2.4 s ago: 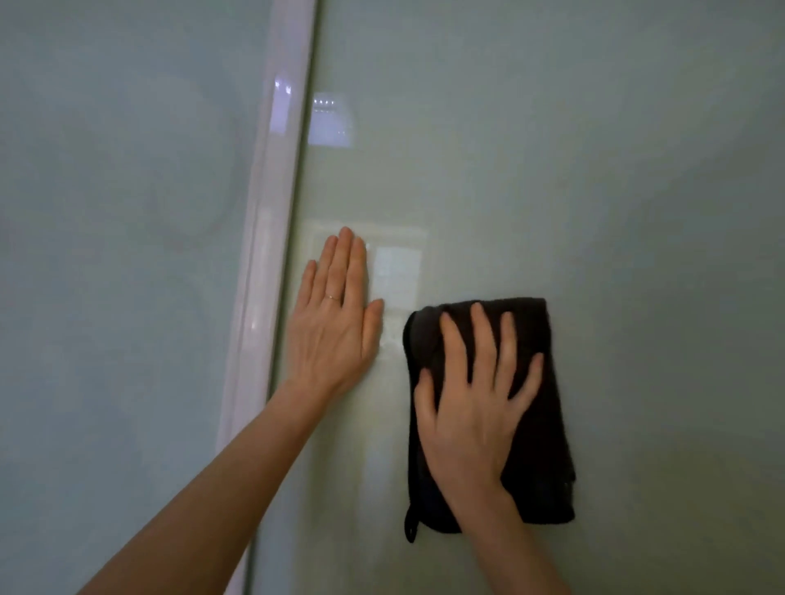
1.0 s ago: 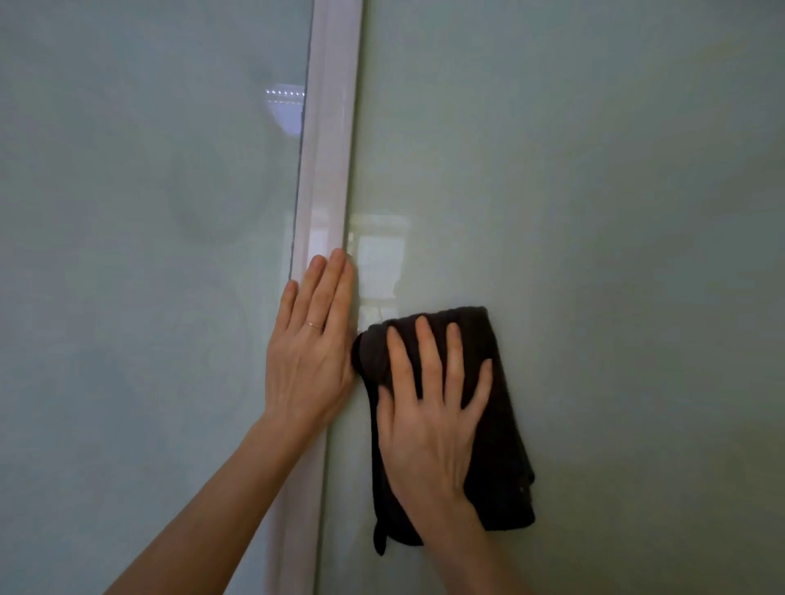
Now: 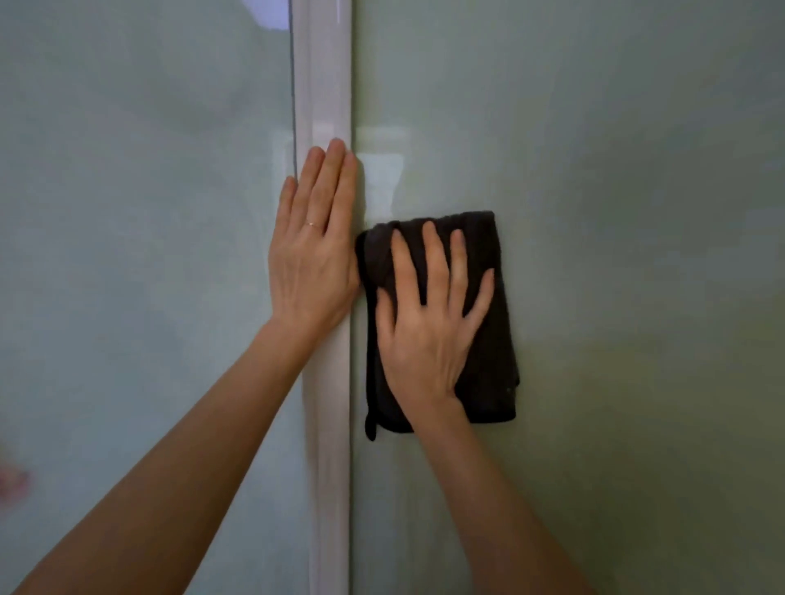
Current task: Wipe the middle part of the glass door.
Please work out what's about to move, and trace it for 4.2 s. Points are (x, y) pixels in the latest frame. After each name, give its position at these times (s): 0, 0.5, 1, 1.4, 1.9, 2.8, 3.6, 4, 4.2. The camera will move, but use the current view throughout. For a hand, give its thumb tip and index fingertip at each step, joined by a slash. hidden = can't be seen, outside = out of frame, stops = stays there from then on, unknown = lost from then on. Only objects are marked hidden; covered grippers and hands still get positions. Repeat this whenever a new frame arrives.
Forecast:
dark gray folded cleaning cloth: (439, 321) (461, 338) (449, 343) (488, 342) (536, 344) (599, 356) (604, 360) (655, 369) (718, 369)
left hand: (339, 209)/(337, 154) (344, 227)/(351, 176) (361, 232)/(353, 183) (346, 240)/(356, 184) (382, 245)/(394, 191) (411, 251)/(425, 192) (472, 267)/(486, 209) (532, 277)/(551, 216) (531, 277)/(553, 215)
right hand: (393, 280)/(411, 234) (416, 299)/(437, 253) (406, 303)/(422, 257) (448, 299)/(481, 252) (497, 296)/(536, 251) (564, 308)/(612, 268) (548, 328)/(560, 282) (600, 328)/(632, 280) (654, 325)/(689, 279)

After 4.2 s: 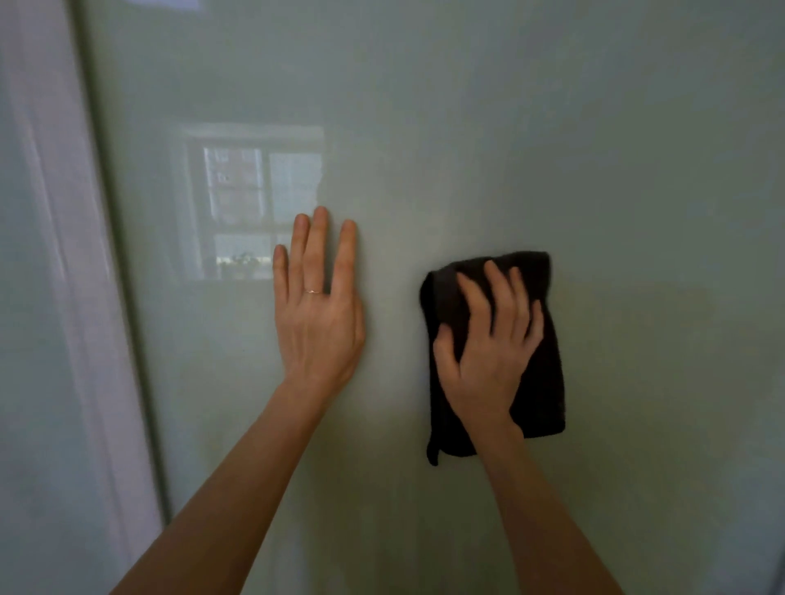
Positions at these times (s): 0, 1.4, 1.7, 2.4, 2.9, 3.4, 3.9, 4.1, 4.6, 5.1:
dark gray folded cleaning cloth: (494, 353) (585, 340) (555, 342) (578, 344) (623, 343) (668, 354) (708, 358) (740, 356) (764, 345) outside
left hand: (324, 281)/(332, 220) (460, 276)/(437, 223) (456, 275)/(436, 223) (457, 276)/(441, 224) (503, 277)/(497, 227) (577, 267)/(576, 217) (623, 277)/(633, 227) (645, 277)/(650, 227) (647, 278)/(647, 228) (687, 280)/(697, 232)
right hand: (449, 318)/(468, 275) (552, 299)/(594, 260) (509, 313)/(533, 265) (535, 304)/(583, 259) (583, 304)/(630, 263) (617, 318)/(658, 275) (653, 325)/(690, 278) (686, 324)/(719, 280) (719, 311)/(763, 269) (749, 312)/outside

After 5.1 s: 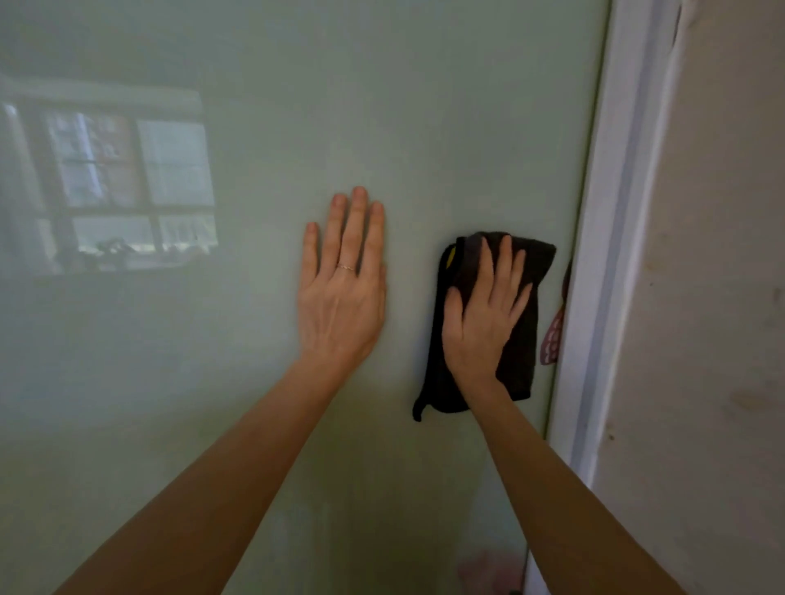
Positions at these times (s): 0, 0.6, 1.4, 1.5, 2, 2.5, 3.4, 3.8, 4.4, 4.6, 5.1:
dark gray folded cleaning cloth: (486, 321) (500, 318) (523, 329) (526, 330) (520, 343) (516, 332) (499, 371) (491, 406) (498, 417) (469, 380) (427, 391)
left hand: (372, 254)/(367, 201) (416, 260)/(419, 209) (433, 258)/(431, 207) (432, 259)/(430, 207) (432, 262)/(431, 209) (430, 260)/(430, 208) (404, 266)/(419, 223) (388, 271)/(400, 227) (381, 276)/(397, 231) (381, 276)/(398, 231) (359, 274)/(376, 230)
right hand: (456, 285)/(491, 243) (460, 288)/(484, 243) (494, 293)/(528, 251) (498, 296)/(532, 257) (504, 306)/(546, 275) (497, 293)/(539, 262) (478, 336)/(517, 305) (470, 372)/(505, 337) (493, 381)/(529, 362) (443, 343)/(482, 309) (388, 356)/(421, 313)

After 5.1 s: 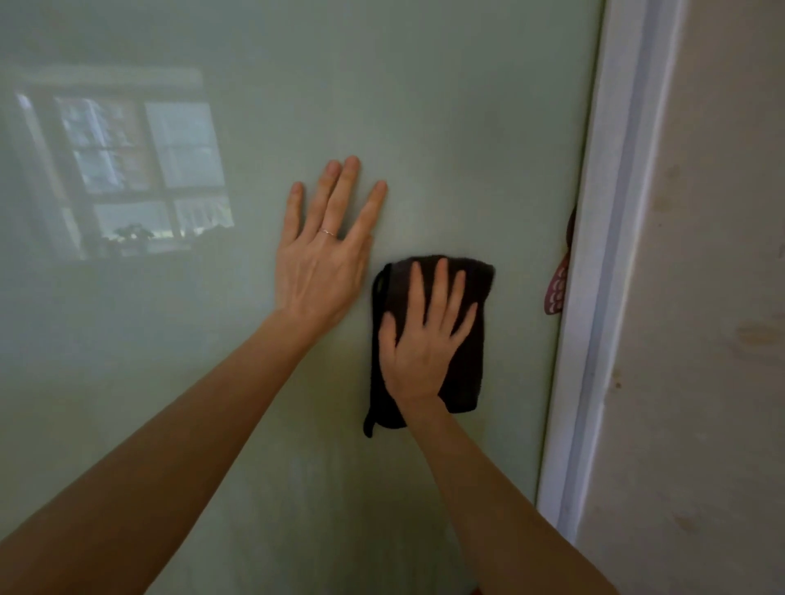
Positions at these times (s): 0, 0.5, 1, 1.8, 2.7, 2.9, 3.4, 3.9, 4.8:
dark gray folded cleaning cloth: (428, 340) (385, 330) (336, 352) (289, 349) (222, 376) (193, 376) (176, 383) (163, 388) (167, 403)
left hand: (356, 225)/(370, 177) (310, 209)/(312, 157) (246, 225)/(241, 168) (113, 237)/(96, 179) (53, 236)/(28, 175) (53, 237)/(30, 177) (41, 237)/(30, 181) (42, 237)/(31, 183) (35, 248)/(19, 186)
right hand: (389, 308)/(420, 264) (342, 309)/(359, 260) (291, 332)/(297, 283) (262, 313)/(299, 273) (182, 337)/(208, 296) (161, 332)/(197, 293) (132, 368)/(153, 304) (129, 352)/(154, 307) (124, 384)/(102, 340)

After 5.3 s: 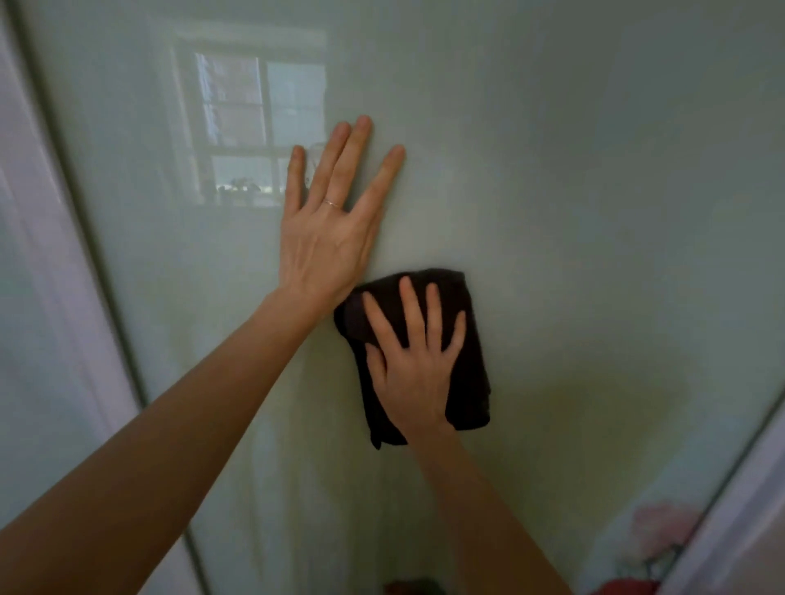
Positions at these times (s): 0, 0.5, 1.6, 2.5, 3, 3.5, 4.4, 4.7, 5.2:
dark gray folded cleaning cloth: (416, 356) (379, 343) (352, 326) (284, 319) (257, 318) (218, 304) (156, 311) (142, 309) (161, 366)
left hand: (361, 193)/(382, 139) (304, 195)/(329, 134) (242, 196)/(260, 131) (179, 203)/(171, 151) (132, 221)/(117, 164) (77, 232)/(48, 178) (65, 257)/(23, 200) (50, 282)/outside (59, 300)/(19, 250)
right hand: (370, 334)/(370, 292) (337, 313)/(341, 270) (320, 286)/(343, 243) (245, 285)/(240, 236) (220, 281)/(216, 232) (179, 270)/(160, 222) (118, 270)/(103, 229) (88, 285)/(53, 244) (111, 340)/(81, 306)

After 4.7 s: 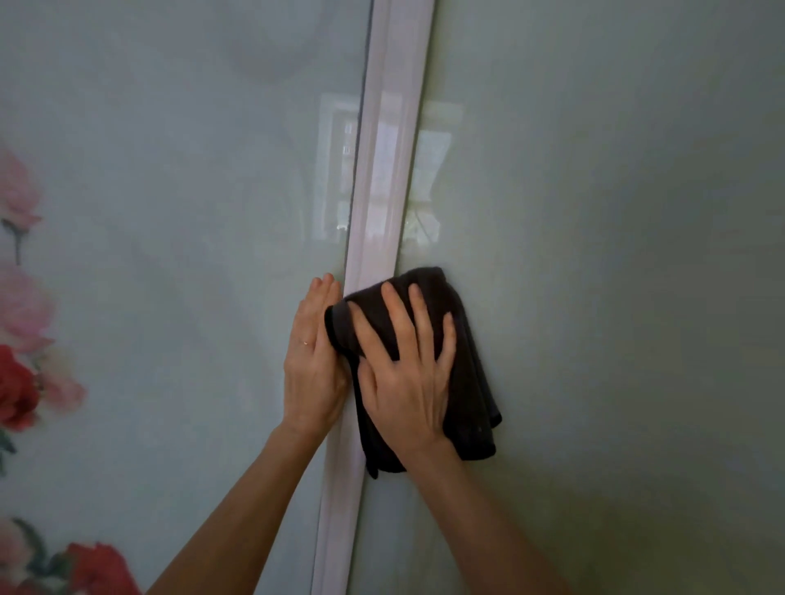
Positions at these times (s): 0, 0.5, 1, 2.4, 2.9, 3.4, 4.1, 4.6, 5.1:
dark gray folded cleaning cloth: (417, 368) (410, 422) (456, 405) (459, 409) (437, 420) (432, 434) (465, 452) (456, 479) (443, 482)
left hand: (340, 327)/(324, 279) (339, 343)/(329, 298) (355, 345)/(337, 297) (366, 346)/(349, 302) (364, 345)/(350, 300) (382, 343)/(351, 303) (373, 373)/(374, 332) (375, 380)/(382, 348) (375, 384)/(379, 350)
right hand: (375, 337)/(364, 299) (365, 385)/(359, 353) (412, 364)/(425, 322) (420, 370)/(437, 331) (404, 373)/(419, 340) (396, 391)/(415, 356) (430, 411)/(444, 375) (422, 437)/(430, 404) (412, 441)/(425, 409)

